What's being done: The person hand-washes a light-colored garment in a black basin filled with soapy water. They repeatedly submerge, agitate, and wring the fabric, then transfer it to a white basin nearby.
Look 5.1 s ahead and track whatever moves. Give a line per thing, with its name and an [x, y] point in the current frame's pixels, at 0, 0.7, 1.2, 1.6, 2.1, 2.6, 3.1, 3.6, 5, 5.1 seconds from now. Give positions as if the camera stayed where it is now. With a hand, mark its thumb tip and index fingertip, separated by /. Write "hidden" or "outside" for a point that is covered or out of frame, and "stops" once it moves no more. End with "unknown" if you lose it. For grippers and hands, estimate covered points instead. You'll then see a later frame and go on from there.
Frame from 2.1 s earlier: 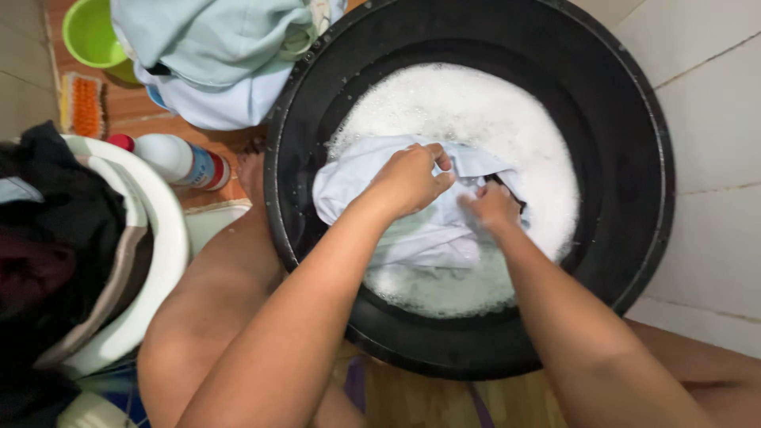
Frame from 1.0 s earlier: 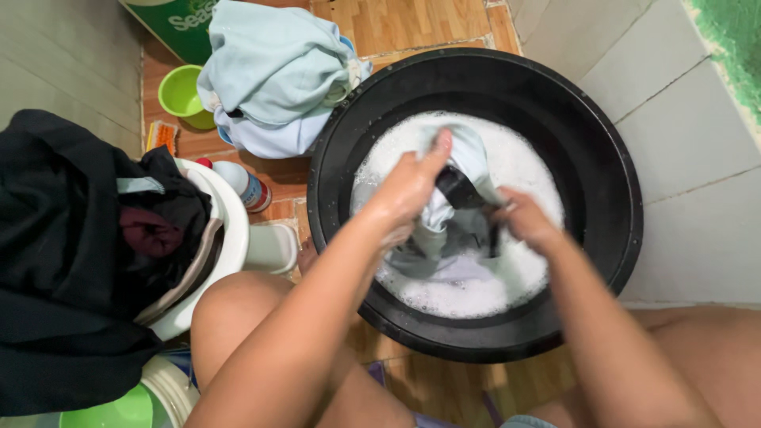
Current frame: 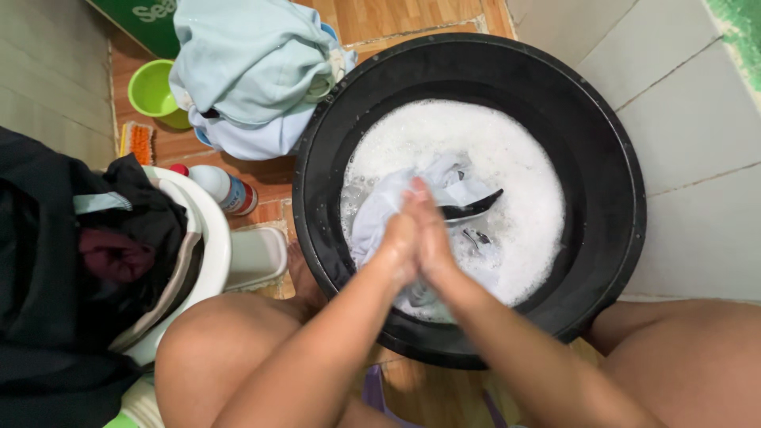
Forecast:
light blue shirt with round badge: [416, 220] [423, 223] [412, 223] [405, 224] [407, 221] [411, 218] [396, 220] [402, 225] [408, 243] [420, 245]
left hand: [415, 200]/[429, 222] [403, 193]/[426, 202] [426, 209]/[429, 227] [429, 207]/[428, 223] [423, 195]/[423, 230] [395, 205]/[399, 185] [419, 215]/[425, 220] [445, 215]/[447, 231] [457, 219]/[461, 228] [418, 199]/[419, 191]
right hand: [424, 191]/[421, 180] [457, 201]/[445, 197] [415, 225]/[401, 218] [445, 208]/[426, 209] [422, 212]/[408, 216] [422, 205]/[411, 199] [419, 196]/[418, 186] [469, 187]/[454, 192] [450, 189]/[426, 187] [436, 202]/[421, 202]

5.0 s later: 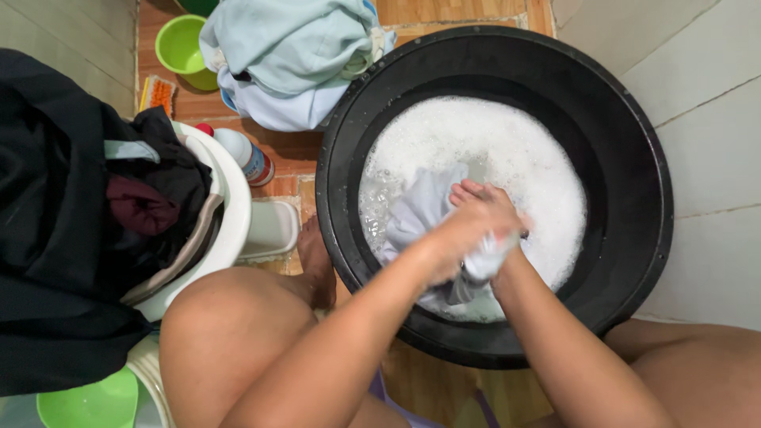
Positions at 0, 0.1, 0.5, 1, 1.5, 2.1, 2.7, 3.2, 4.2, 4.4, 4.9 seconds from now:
light blue shirt with round badge: [434, 232] [446, 235] [418, 215] [382, 212] [395, 257] [381, 219] [441, 192] [409, 212] [414, 224] [444, 240] [413, 221]
white soap bar: hidden hidden hidden [406, 127] outside [9, 200] stops
left hand: [491, 214]/[493, 223] [453, 188]/[455, 180] [447, 195]/[441, 186] [334, 119]/[317, 126] [341, 122]/[337, 116] [345, 107]/[353, 120] [417, 146]/[412, 133] [450, 185]/[456, 190] [447, 190]/[461, 195] [461, 186]/[464, 186] [428, 192]/[444, 192]
right hand: [484, 183]/[459, 177] [467, 194]/[450, 193] [453, 182]/[431, 181] [381, 106]/[396, 113] outside [230, 74]/[235, 65] [500, 162]/[488, 151] [451, 196]/[449, 200] [481, 203]/[482, 197] [491, 195]/[489, 184] [445, 190]/[442, 204]

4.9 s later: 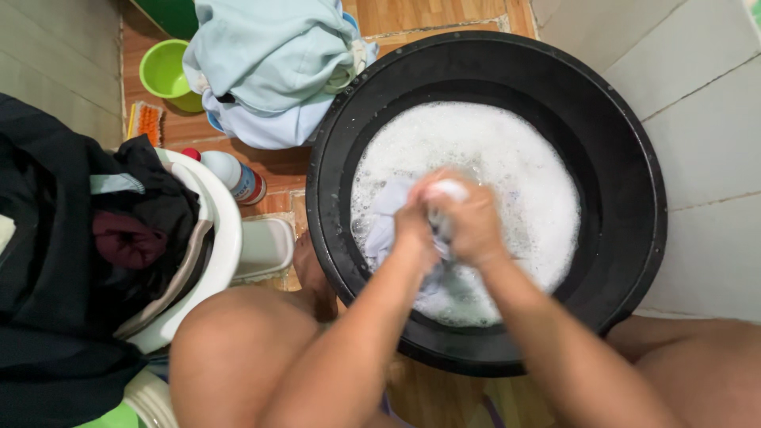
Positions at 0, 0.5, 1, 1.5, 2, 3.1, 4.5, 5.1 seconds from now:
light blue shirt with round badge: [407, 226] [408, 223] [437, 224] [405, 226] [405, 233] [445, 226] [411, 221] [439, 243]
left hand: [420, 196]/[436, 195] [460, 189]/[473, 201] [410, 152]/[420, 160] [445, 198]/[458, 201] [450, 202]/[446, 198] [410, 181]/[407, 169] [438, 211]/[454, 214] [453, 208]/[456, 210]
right hand: [435, 194]/[433, 208] [460, 185]/[461, 194] [469, 217]/[469, 208] [451, 181]/[448, 191] [458, 202]/[460, 195] [488, 186]/[489, 176] [448, 212]/[442, 211] [459, 210]/[467, 213]

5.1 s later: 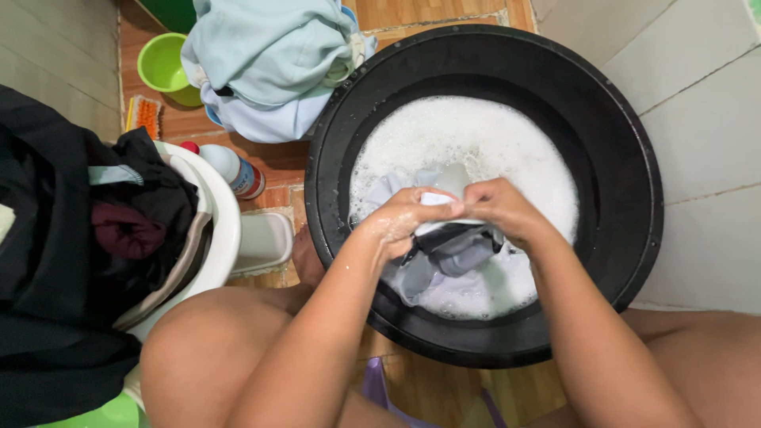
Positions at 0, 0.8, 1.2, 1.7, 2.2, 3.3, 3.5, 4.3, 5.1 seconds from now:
light blue shirt with round badge: [440, 238] [435, 232] [430, 222] [404, 213] [423, 234] [475, 174] [426, 201] [441, 146] [426, 205]
left hand: [454, 201]/[457, 204] [453, 196]/[444, 189] [395, 165]/[397, 165] [444, 201]/[461, 208] [466, 192]/[462, 191] [439, 170]/[425, 136] [472, 196]/[457, 175] [343, 92]/[367, 83] [417, 153]/[432, 154]
right hand: [460, 205]/[468, 207] [459, 186]/[465, 195] [475, 198]/[478, 203] [440, 199]/[448, 213] [466, 189]/[461, 186] [566, 108]/[579, 120] [468, 137]/[469, 140] [535, 144]/[541, 134] [477, 211]/[468, 213]

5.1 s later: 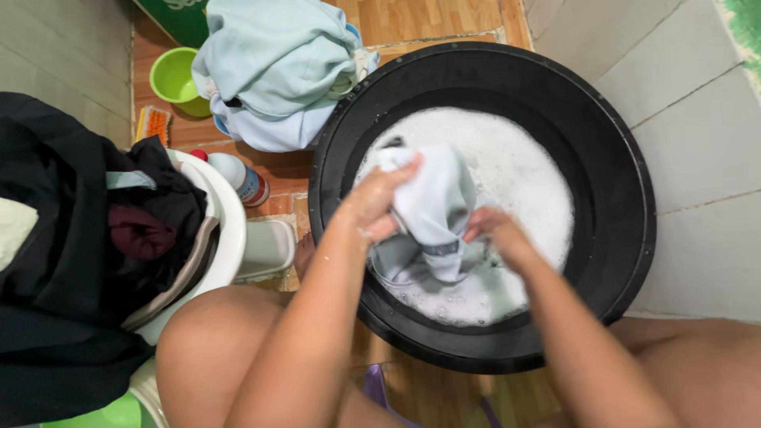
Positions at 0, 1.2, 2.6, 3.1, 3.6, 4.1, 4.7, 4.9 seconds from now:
left hand: [418, 164]/[431, 165] [417, 198]/[414, 185] [422, 216]/[418, 214] [435, 228]/[425, 222] [439, 215]/[433, 215] [411, 212]/[411, 210] [417, 217]/[408, 218] [423, 212]/[419, 213]
right hand: [475, 221]/[467, 223] [461, 234]/[445, 228] [464, 192]/[461, 182] [477, 200]/[471, 193] [470, 211]/[470, 195] [451, 225]/[452, 199] [449, 209]/[448, 194] [448, 225]/[452, 214]

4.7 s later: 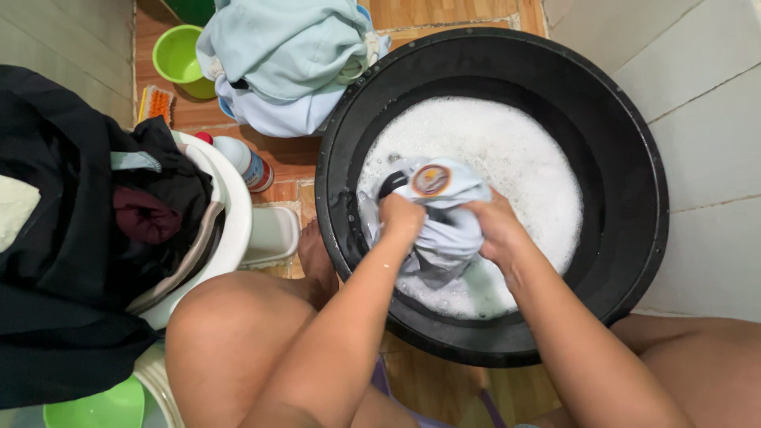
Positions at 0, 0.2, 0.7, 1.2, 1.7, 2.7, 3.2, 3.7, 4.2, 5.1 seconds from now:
light blue shirt with round badge: [436, 216] [434, 214] [441, 217] [440, 218] [466, 197] [427, 218] [406, 219] [413, 217] [425, 224] [427, 216]
left hand: [425, 207]/[416, 208] [432, 202]/[428, 203] [445, 201]/[443, 195] [425, 199]/[398, 198] [448, 217]/[454, 186] [412, 176]/[426, 167] [447, 175]/[435, 167] [412, 175]/[426, 182] [441, 177]/[436, 162] [408, 166]/[423, 170]
right hand: [461, 200]/[459, 184] [457, 216]/[462, 205] [469, 200]/[478, 187] [511, 151]/[514, 159] [611, 95]/[597, 109] [395, 197]/[399, 184] [458, 164]/[466, 162] [435, 186]/[430, 184] [451, 212]/[445, 174] [408, 189]/[414, 187]

